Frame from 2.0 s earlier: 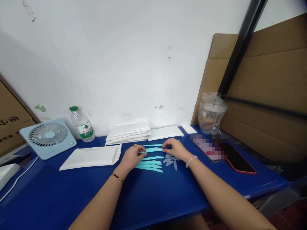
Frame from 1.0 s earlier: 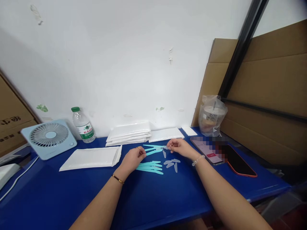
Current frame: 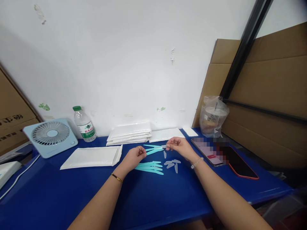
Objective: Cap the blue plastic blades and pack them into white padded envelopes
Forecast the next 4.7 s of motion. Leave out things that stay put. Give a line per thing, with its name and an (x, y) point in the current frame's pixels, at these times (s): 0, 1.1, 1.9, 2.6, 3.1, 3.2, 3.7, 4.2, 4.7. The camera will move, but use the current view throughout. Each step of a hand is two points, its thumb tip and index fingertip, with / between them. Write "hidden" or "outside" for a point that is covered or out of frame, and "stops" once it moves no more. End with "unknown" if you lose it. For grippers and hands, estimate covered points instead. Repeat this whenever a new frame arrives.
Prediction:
blue plastic blade: (151, 163) (151, 163) (151, 163) (157, 155) (157, 155) (157, 155) (157, 155) hidden hidden
blue plastic blade: hidden hidden hidden (151, 169) (155, 150) (155, 150) (156, 150) hidden hidden
blue plastic blade: hidden hidden hidden hidden (151, 168) (151, 168) (151, 168) (153, 163) (155, 155)
clear plastic cap: hidden hidden hidden (166, 162) (166, 162) (166, 162) (166, 162) (164, 160) (163, 155)
left hand: (147, 154)/(145, 155) (150, 157)/(149, 157) (152, 155)/(152, 152) (149, 157)/(148, 158) (149, 154)/(147, 155) (149, 154)/(147, 155) (150, 159)/(149, 155) (149, 162)/(148, 164) (149, 155)/(147, 158)
right hand: (168, 145)/(168, 145) (166, 155)/(163, 154) (161, 150)/(162, 151) (171, 151)/(171, 152) (167, 143)/(168, 148) (166, 144)/(167, 149) (165, 146)/(166, 148) (165, 160)/(165, 162) (163, 153)/(161, 154)

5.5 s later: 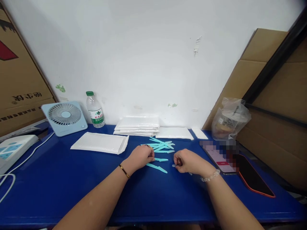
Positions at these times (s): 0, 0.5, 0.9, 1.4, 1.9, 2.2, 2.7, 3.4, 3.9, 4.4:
bunch of blue plastic blades: hidden hidden hidden hidden hidden hidden (162, 148) (162, 149) (159, 154) (158, 154)
blue plastic blade: (158, 160) (161, 152) (160, 151) (161, 152) (160, 152) (162, 157) (162, 157) hidden hidden hidden
blue plastic blade: (156, 167) (156, 167) (156, 167) (156, 167) (156, 167) (156, 167) (159, 161) hidden hidden hidden
clear plastic cap: (188, 170) (188, 170) (188, 170) (188, 170) (188, 170) (188, 170) (173, 161) hidden hidden hidden
clear plastic cap: (175, 165) (171, 151) (170, 152) (168, 151) (165, 153) hidden hidden hidden hidden hidden
left hand: (154, 159)/(153, 160) (155, 148)/(152, 152) (154, 149)/(152, 152) (156, 149)/(154, 152) (157, 151)/(156, 151) (154, 168)/(154, 162) (155, 161)/(153, 161) (162, 164)/(160, 139) (159, 158)/(157, 153) (157, 158)/(157, 154)
right hand: (179, 168)/(178, 168) (174, 151)/(174, 151) (173, 151)/(172, 150) (171, 151)/(170, 151) (167, 153)/(167, 153) (181, 160)/(183, 159) (174, 161)/(173, 163) (165, 164)/(165, 137) (168, 157)/(161, 152) (167, 157)/(162, 154)

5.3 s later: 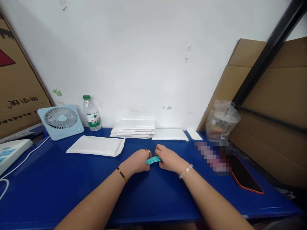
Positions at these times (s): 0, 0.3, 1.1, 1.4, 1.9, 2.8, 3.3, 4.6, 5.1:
white padded envelope: (96, 146) (96, 146) (96, 146) (96, 146) (96, 146) (96, 146) hidden (130, 146) (142, 149)
bunch of blue plastic blades: (152, 160) (153, 160) (153, 157) (154, 144) (142, 146) (176, 144) (172, 148) hidden hidden
left hand: (147, 165)/(151, 162) (149, 163)/(151, 159) (153, 160)/(156, 155) (157, 147)/(157, 145) unknown
right hand: (162, 161)/(157, 158) (161, 163)/(157, 159) (161, 142)/(154, 138) (191, 134)/(181, 123) (136, 129)/(130, 133) (171, 133)/(169, 138) (169, 135)/(168, 144) (138, 132)/(138, 126) (148, 134)/(155, 133)

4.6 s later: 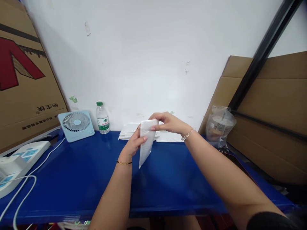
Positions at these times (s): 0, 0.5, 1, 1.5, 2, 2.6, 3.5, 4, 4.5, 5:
white padded envelope: (146, 142) (154, 146) (191, 120) (174, 136) (176, 134) stops
white padded envelope: (130, 128) (130, 128) (130, 128) (130, 128) (133, 129) (136, 138) (131, 130) (127, 137) (124, 143) (121, 149)
bunch of blue plastic blades: hidden hidden hidden hidden hidden hidden (166, 145) (163, 155) (173, 157) (173, 157)
blue plastic blade: hidden hidden hidden hidden hidden hidden hidden hidden (160, 148) (168, 140)
left hand: (149, 137)/(148, 124) (159, 137)/(157, 131) (142, 131)/(141, 132) (142, 138)/(141, 138) (141, 135)/(142, 138) (131, 131)/(134, 131) (130, 127)/(128, 121) (119, 131)/(122, 129) unknown
right hand: (152, 131)/(151, 127) (159, 134)/(164, 133) (197, 112)/(198, 111) (187, 133)/(188, 134) (154, 126)/(155, 127) (167, 143)/(166, 143) (172, 140)/(172, 147) (167, 145)/(169, 151) (167, 143)/(171, 149) (176, 137)/(180, 144)

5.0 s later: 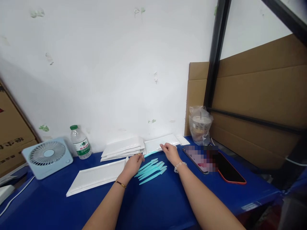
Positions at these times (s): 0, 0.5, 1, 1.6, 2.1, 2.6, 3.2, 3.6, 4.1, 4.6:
left hand: (144, 156)/(145, 163) (146, 165)/(146, 163) (144, 166)/(143, 167) (146, 167)/(144, 168) (147, 168)/(146, 169) (151, 173)/(149, 173) (148, 168)/(146, 169) (149, 170)/(147, 161) (151, 166)/(151, 167) (152, 175)/(151, 167)
right hand: (160, 146)/(165, 153) (157, 157)/(158, 157) (162, 161)/(164, 160) (163, 163)/(165, 162) (162, 166)/(164, 164) (161, 173)/(163, 170) (159, 167)/(161, 166) (162, 174)/(162, 169) (159, 171)/(160, 169) (164, 171)/(164, 169)

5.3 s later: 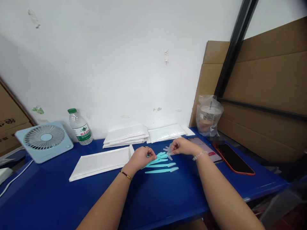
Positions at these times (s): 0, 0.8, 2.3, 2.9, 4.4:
blue plastic blade: (160, 171) (160, 171) (153, 146) (156, 151) hidden
left hand: (158, 158)/(155, 158) (155, 157)/(155, 159) (150, 148)/(151, 149) (153, 158)/(151, 157) (148, 151)/(148, 153)
right hand: (172, 157)/(173, 154) (172, 156)/(173, 155) (162, 138)/(165, 144) (163, 143)/(165, 147) (164, 147)/(166, 148)

